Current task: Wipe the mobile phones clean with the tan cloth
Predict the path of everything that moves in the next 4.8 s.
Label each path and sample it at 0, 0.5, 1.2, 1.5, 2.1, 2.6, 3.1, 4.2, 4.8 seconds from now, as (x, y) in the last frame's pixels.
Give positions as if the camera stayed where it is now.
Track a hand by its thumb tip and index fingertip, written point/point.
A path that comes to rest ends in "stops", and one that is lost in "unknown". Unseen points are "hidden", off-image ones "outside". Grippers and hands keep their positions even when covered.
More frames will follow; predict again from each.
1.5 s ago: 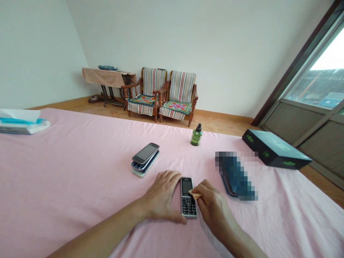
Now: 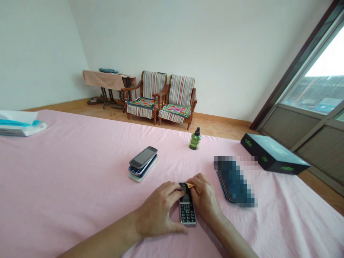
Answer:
small tan cloth: (190, 186) (180, 186) (186, 185) (191, 185) (196, 213) (200, 231) (196, 213) (183, 217) (192, 215)
black and silver keypad phone: (187, 204) (186, 204) (187, 204) (187, 203) (186, 203) (187, 203) (185, 198) stops
left hand: (192, 236)/(190, 198) (189, 237)/(189, 202) (189, 238)/(189, 203) (191, 237)/(189, 197) (190, 236)/(186, 199) (188, 239)/(187, 188) (188, 228)/(184, 179) (188, 225)/(186, 180) (189, 228)/(185, 180)
right hand: (193, 187)/(186, 188) (185, 185)/(176, 190) (191, 186)/(181, 189) (194, 186)/(187, 190) (200, 214)/(193, 221) (206, 231)/(192, 230) (199, 216)/(191, 218) (188, 216)/(180, 221) (196, 217)/(188, 219)

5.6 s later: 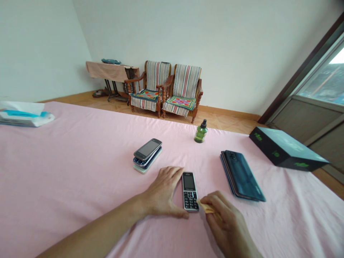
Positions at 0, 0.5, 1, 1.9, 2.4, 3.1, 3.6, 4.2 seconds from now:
small tan cloth: (206, 208) (198, 209) (190, 208) (208, 206) (202, 211) (188, 213) (208, 209) (199, 222)
left hand: (191, 221)/(188, 170) (191, 220)/(189, 172) (190, 217)/(189, 172) (190, 220)/(188, 172) (191, 221)/(189, 172) (187, 216)/(189, 173) (189, 219)/(190, 173) (191, 220)/(188, 172)
right hand: (210, 207)/(200, 208) (203, 210)/(193, 212) (195, 207)/(188, 214) (206, 206)/(202, 211) (203, 212)/(197, 215) (193, 211)/(185, 218) (207, 211)/(202, 214) (199, 221)/(192, 225)

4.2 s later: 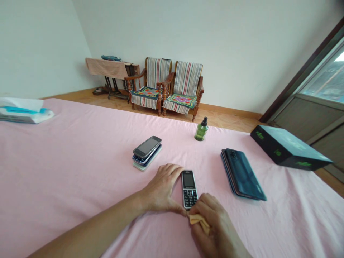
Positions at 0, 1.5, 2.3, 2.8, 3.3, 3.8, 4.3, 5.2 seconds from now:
small tan cloth: (198, 220) (197, 203) (199, 202) (199, 205) (196, 200) (195, 200) (196, 205) (199, 202)
right hand: (198, 220)/(191, 223) (203, 205)/(192, 206) (204, 204)/(195, 209) (194, 204)/(193, 211) (201, 200)/(194, 208) (200, 202)/(193, 210) (199, 206)/(194, 216) (198, 202)/(192, 205)

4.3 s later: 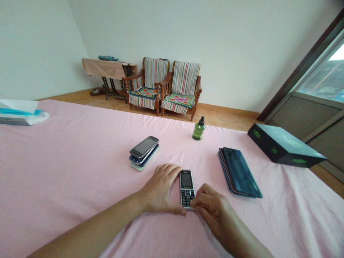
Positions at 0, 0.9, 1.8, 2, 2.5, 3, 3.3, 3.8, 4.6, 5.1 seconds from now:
small tan cloth: (193, 204) (196, 200) (189, 202) (188, 200) (188, 199) (188, 187) (187, 179) (189, 181) (189, 183) (186, 179)
black and silver keypad phone: (187, 189) (186, 189) (187, 189) (187, 189) (186, 187) (187, 181) (187, 176) stops
left hand: (188, 216)/(186, 170) (188, 217)/(185, 169) (188, 216)/(187, 170) (187, 216)/(187, 170) (186, 212)/(186, 169) (186, 205)/(188, 168) (188, 197)/(188, 162) stops
right hand: (196, 204)/(190, 214) (195, 201)/(189, 203) (193, 202)/(187, 211) (192, 201)/(187, 210) (193, 201)/(187, 211) (193, 188)/(188, 198) (192, 179)/(187, 185) (194, 182)/(189, 188) (194, 186)/(188, 193) (190, 180)/(185, 185)

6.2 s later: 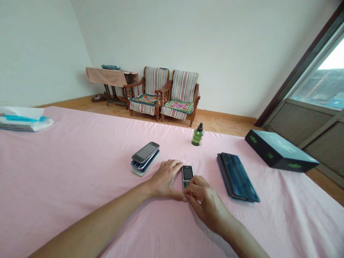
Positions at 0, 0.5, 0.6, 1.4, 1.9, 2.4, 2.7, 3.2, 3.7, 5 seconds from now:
small tan cloth: (186, 192) (197, 186) (191, 185) (186, 187) (191, 187) (191, 180) (182, 182) (204, 183) (196, 185) (188, 182)
right hand: (191, 193)/(185, 201) (196, 185)/(191, 189) (193, 186)/(189, 192) (191, 189)/(186, 193) (195, 189)/(189, 192) (193, 181)/(188, 186) (185, 181)/(180, 186) (201, 182)/(196, 186) (197, 186)/(192, 191) (192, 182)/(186, 186)

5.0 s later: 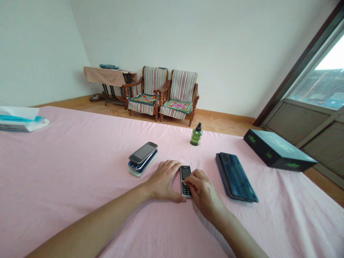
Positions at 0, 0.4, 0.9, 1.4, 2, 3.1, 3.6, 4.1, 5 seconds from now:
small tan cloth: (187, 183) (187, 186) (190, 184) (184, 184) (186, 184) (199, 194) (195, 180) (196, 191) (185, 194)
right hand: (190, 183)/(184, 187) (191, 186)/(185, 191) (192, 188)/(186, 189) (187, 184)/(182, 189) (189, 185)/(184, 190) (201, 196)/(196, 200) (194, 181)/(190, 183) (198, 193)/(194, 199) (192, 198)/(188, 205)

